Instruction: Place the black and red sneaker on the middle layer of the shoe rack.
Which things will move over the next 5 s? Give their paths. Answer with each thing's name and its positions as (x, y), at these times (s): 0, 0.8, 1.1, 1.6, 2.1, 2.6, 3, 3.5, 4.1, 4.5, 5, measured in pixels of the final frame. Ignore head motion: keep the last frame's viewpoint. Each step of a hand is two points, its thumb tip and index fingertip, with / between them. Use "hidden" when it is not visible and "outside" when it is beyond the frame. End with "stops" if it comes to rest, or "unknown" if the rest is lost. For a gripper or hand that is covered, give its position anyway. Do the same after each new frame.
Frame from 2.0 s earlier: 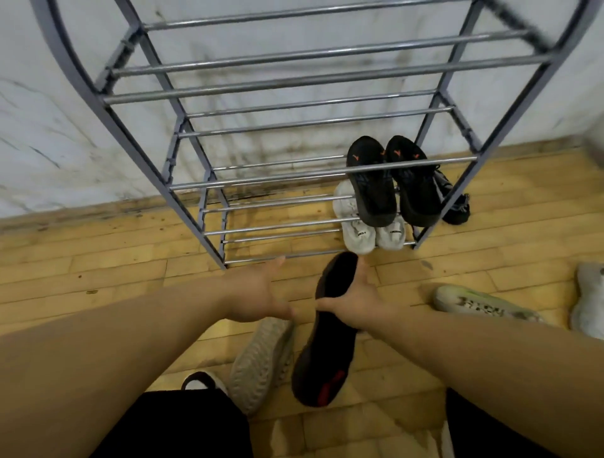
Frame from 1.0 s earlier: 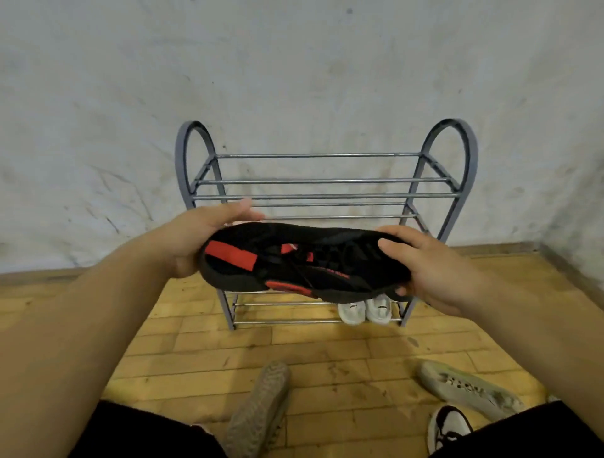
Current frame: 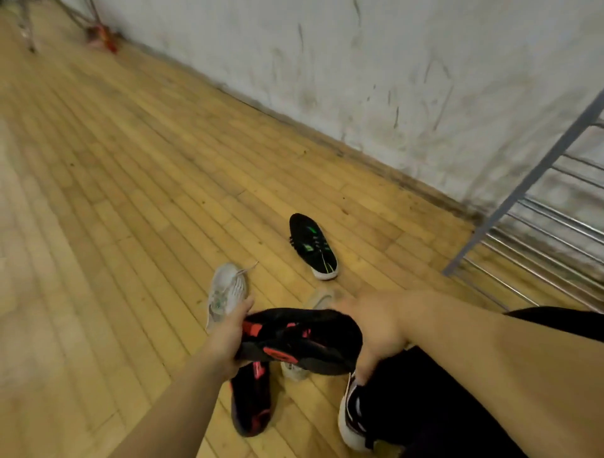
black and red sneaker: (300, 340) (329, 301) (426, 208) outside outside outside outside outside outside outside outside
black and red sneaker: (251, 395) (267, 336) (317, 240) outside outside outside outside outside outside outside outside
left hand: (256, 298)/(267, 314) (263, 348)/(252, 321) (308, 253)/(298, 221) outside outside outside outside outside outside outside outside
right hand: (358, 384)/(324, 316) (359, 326)/(350, 276) (461, 251)/(458, 170) outside outside outside outside outside outside outside outside

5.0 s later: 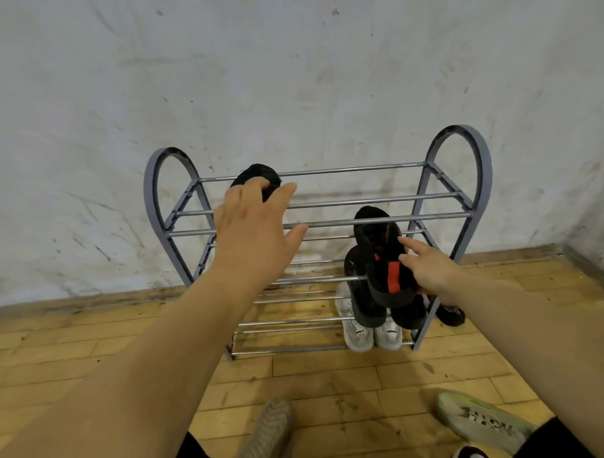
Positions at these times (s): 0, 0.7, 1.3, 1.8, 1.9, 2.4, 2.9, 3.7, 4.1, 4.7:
black and red sneaker: (385, 257) (384, 240) (403, 230) (408, 238) (411, 240) (425, 253) (413, 239) (409, 237) stops
black and red sneaker: (255, 184) (255, 196) (254, 194) (299, 217) (324, 228) (395, 264) (384, 281) (365, 233) (372, 237) (372, 241)
left hand: (304, 222)/(290, 182) (290, 230)/(279, 197) (288, 233)/(276, 196) (321, 261)/(316, 213) (343, 279)/(340, 228) (400, 337)/(411, 282) (394, 330)/(394, 287) (395, 262)/(378, 236) (384, 275)/(384, 242) (426, 319)/(428, 281)
right hand: (403, 254)/(397, 236) (374, 280)/(391, 236) (395, 260)/(413, 231) (409, 291)/(421, 238) (420, 294)/(425, 246) (449, 308)/(447, 262) (446, 299)/(442, 257) (427, 268)/(436, 236) (425, 268)/(434, 236) (490, 321)/(486, 302)

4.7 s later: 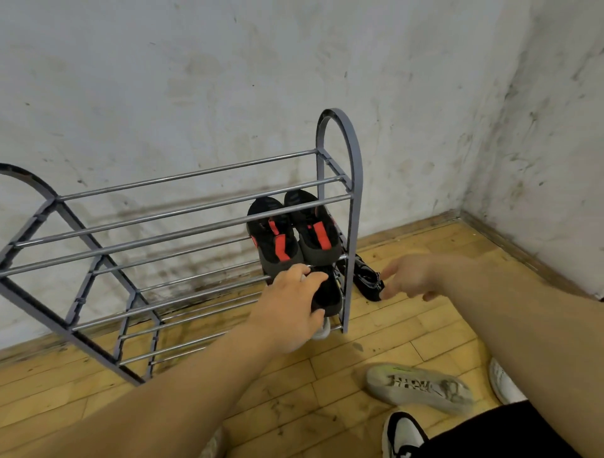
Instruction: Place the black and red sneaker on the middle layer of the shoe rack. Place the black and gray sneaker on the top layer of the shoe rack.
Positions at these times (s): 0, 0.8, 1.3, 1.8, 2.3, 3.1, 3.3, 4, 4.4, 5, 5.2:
black and gray sneaker: (364, 278) (363, 272) (366, 286) (373, 308) (429, 344) (522, 363) (477, 351) (464, 362) (460, 363) (452, 349) (452, 324)
left hand: (323, 307)/(323, 268) (348, 265)/(362, 233) (346, 267)/(359, 235) (347, 267)/(359, 234) (369, 288)/(372, 241) (518, 383)/(523, 334) (474, 370)/(491, 330) (459, 372)/(481, 334) (454, 373)/(476, 335) (441, 363)/(465, 322) (445, 343)/(467, 292)
right hand: (383, 295)/(383, 277) (364, 293)/(373, 275) (373, 294)/(374, 282) (382, 340)/(393, 308) (431, 356)/(460, 330) (538, 452)/(543, 378) outside/(559, 439) outside/(577, 452) outside (504, 437)/(530, 423) (493, 363)/(508, 337)

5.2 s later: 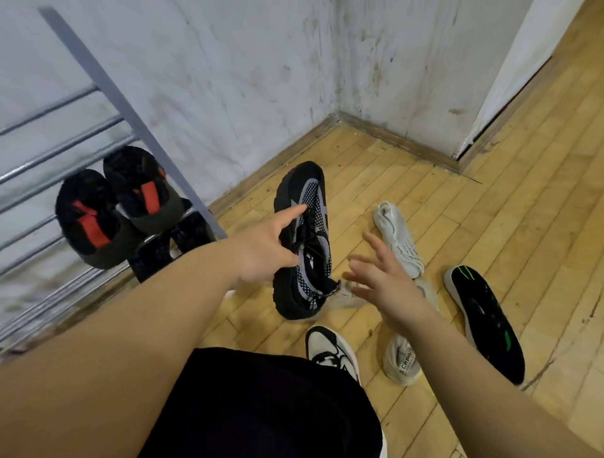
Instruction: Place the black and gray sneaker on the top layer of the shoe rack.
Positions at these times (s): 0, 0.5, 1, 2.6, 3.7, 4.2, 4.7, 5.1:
black and gray sneaker: (303, 241) outside outside outside hidden outside outside outside
left hand: (299, 263)/(311, 203) outside outside outside unknown
right hand: (347, 262)/(361, 230) outside outside outside unknown

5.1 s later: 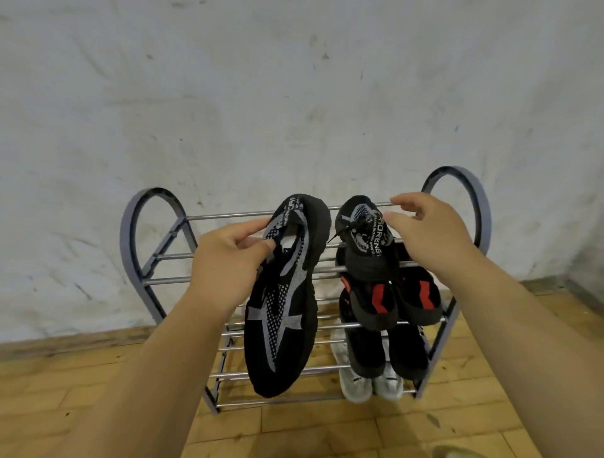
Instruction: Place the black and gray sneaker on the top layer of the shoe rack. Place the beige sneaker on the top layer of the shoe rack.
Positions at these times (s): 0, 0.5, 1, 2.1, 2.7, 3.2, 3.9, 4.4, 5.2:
black and gray sneaker: (366, 236) (361, 231) (361, 231) (368, 235) (377, 229) (379, 232) stops
black and gray sneaker: (286, 293) (300, 342) (342, 286) (416, 220) (425, 224) (432, 235) stops
beige sneaker: (458, 453) (458, 453) (458, 453) (458, 453) (458, 453) (458, 453) (458, 453) outside outside
left hand: (274, 242)/(279, 217) (308, 279)/(309, 253) (300, 357)/(291, 249) (383, 267)/(370, 224) (401, 260)/(371, 222) (405, 280)/(380, 236) (484, 457)/(468, 415) outside/(489, 428) outside/(493, 425)
right hand: (386, 208)/(387, 195) (365, 266)/(346, 233) (390, 271)/(400, 227) (414, 238)/(426, 215) (430, 242)/(446, 212) (485, 251)/(494, 247) outside/(539, 444) outside/(544, 448) outside/(571, 454)

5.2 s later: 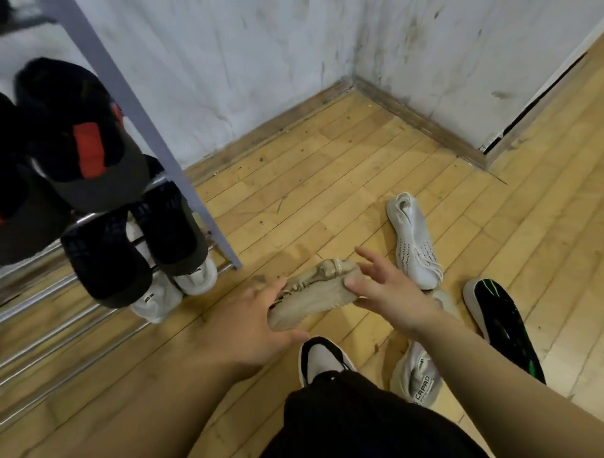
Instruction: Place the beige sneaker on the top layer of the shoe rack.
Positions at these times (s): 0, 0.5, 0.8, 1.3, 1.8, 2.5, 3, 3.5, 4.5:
beige sneaker: (313, 294) (80, 414) (140, 390) (173, 381) (196, 372) (117, 430) hidden hidden hidden
left hand: (310, 329)/(284, 269) outside/(3, 397) outside outside/(24, 407) outside outside unknown
right hand: (344, 282)/(352, 251) (102, 429)/(90, 339) (156, 399)/(150, 327) (207, 390)/(196, 324) (225, 392)/(221, 320) (157, 426)/(117, 376) unknown

